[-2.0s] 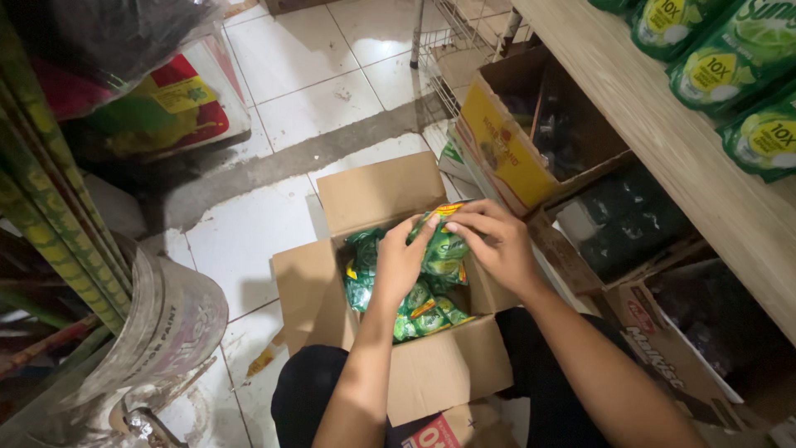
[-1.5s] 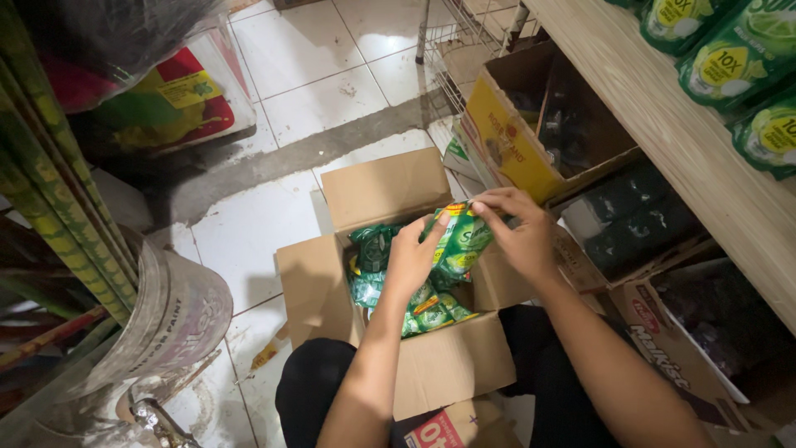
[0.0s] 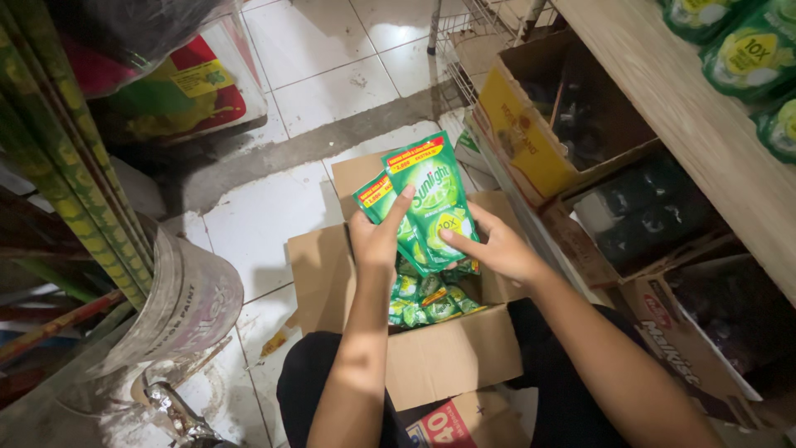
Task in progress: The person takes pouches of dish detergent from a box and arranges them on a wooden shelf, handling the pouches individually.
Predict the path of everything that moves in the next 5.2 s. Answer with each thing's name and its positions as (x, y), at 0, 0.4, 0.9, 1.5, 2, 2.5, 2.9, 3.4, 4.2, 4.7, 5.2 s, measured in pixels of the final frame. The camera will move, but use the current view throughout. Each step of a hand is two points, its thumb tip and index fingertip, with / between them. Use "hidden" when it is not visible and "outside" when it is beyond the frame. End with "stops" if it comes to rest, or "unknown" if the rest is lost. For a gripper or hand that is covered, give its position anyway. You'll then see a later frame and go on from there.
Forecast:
green Sunlight detergent pouch: (434, 202) (458, 180) (462, 181) (518, 217) outside outside outside outside outside outside outside
green Sunlight detergent pouch: (389, 218) (414, 187) (414, 185) (447, 207) (666, 258) outside outside outside (760, 208) (775, 223) outside
left hand: (408, 192)/(404, 183) (437, 219)/(424, 188) (431, 212)/(418, 179) (450, 235)/(433, 197) (676, 323)/(663, 240) outside outside outside (745, 232)/(747, 204) (758, 248)/(762, 217) (791, 279)/(764, 199)
right hand: (448, 237)/(441, 208) (461, 213)/(455, 197) (462, 215)/(457, 196) (510, 259)/(517, 224) (759, 384)/(793, 302) outside outside outside outside outside outside

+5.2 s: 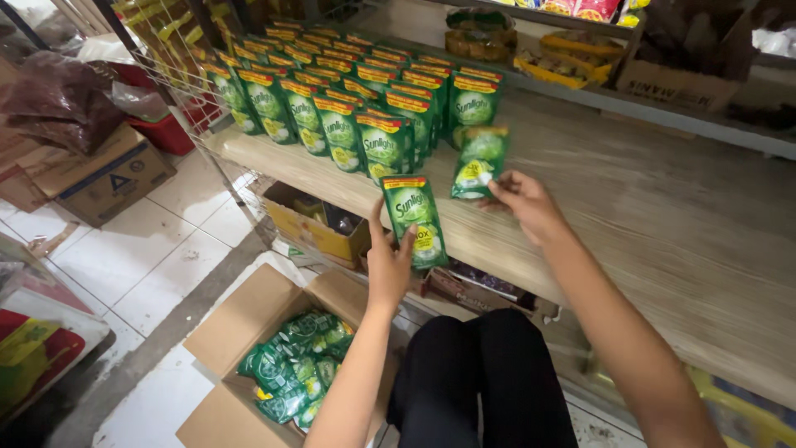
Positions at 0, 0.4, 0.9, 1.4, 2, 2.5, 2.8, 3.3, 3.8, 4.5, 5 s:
green Sunlight detergent pouch: (480, 163) (494, 213) (511, 225) (505, 237) (501, 240) (494, 237) (489, 248) (500, 202) (470, 155) (467, 134) (462, 114)
green Sunlight detergent pouch: (414, 223) (452, 228) (471, 233) (478, 232) (464, 238) (476, 233) (477, 229) (420, 224) (417, 229) (426, 220) (431, 225)
left hand: (412, 231)/(384, 204) (470, 243)/(462, 238) (482, 262)/(479, 252) (468, 267)/(471, 254) (479, 268)/(470, 258) (482, 268)/(479, 257) (478, 265)/(475, 255) (432, 239)/(425, 219) (424, 244)/(405, 206) (433, 232)/(413, 198) (439, 239)/(419, 201)
right hand: (491, 182)/(490, 182) (517, 225)/(512, 231) (524, 236)/(524, 246) (526, 251)/(534, 265) (514, 274)/(519, 275) (518, 271)/(522, 271) (525, 272)/(526, 261) (532, 203)/(527, 200) (485, 173)/(503, 147) (474, 173)/(484, 165) (463, 153)/(477, 143)

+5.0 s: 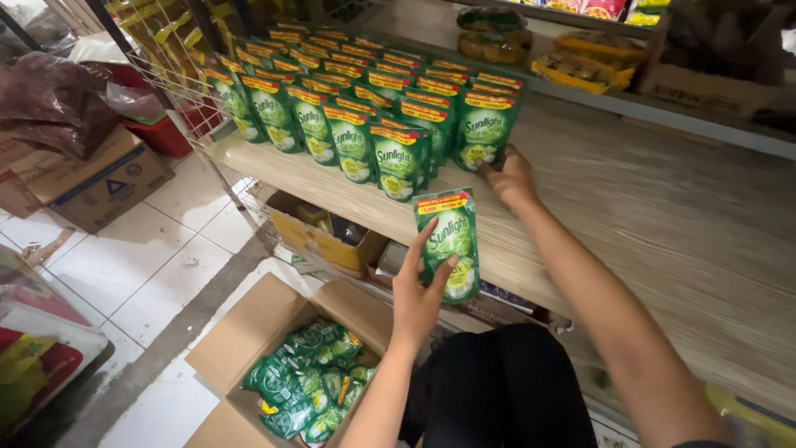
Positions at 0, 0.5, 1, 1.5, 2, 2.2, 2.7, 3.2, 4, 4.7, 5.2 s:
green Sunlight detergent pouch: (484, 131) (512, 121) (512, 121) (512, 121) hidden hidden hidden hidden hidden hidden hidden
green Sunlight detergent pouch: (448, 245) (459, 230) (510, 157) (485, 133) hidden hidden hidden hidden hidden hidden (493, 200)
green Sunlight detergent pouch: hidden hidden hidden hidden hidden hidden (288, 420) (288, 420) (307, 415) (319, 382) (409, 447)
green Sunlight detergent pouch: hidden hidden hidden hidden hidden hidden hidden hidden hidden (316, 414) (381, 445)
left hand: (455, 260)/(434, 220) (453, 239)/(435, 198) (483, 196)/(459, 156) (483, 181)/(466, 146) (435, 276)/(406, 240) (339, 360)/(321, 347) (301, 435)/(290, 420) (301, 446)/(276, 423) (306, 445)/(273, 424) (312, 422)/(284, 412) outside/(364, 420)
right hand: (476, 164)/(490, 154) (487, 222)/(477, 214) (513, 178)/(510, 176) (489, 165)/(493, 155) (427, 186)/(443, 153) (317, 304)/(315, 275) (350, 416)/(337, 388) (342, 430)/(328, 421) (337, 431)/(335, 420) (332, 389)/(324, 381) outside/(408, 446)

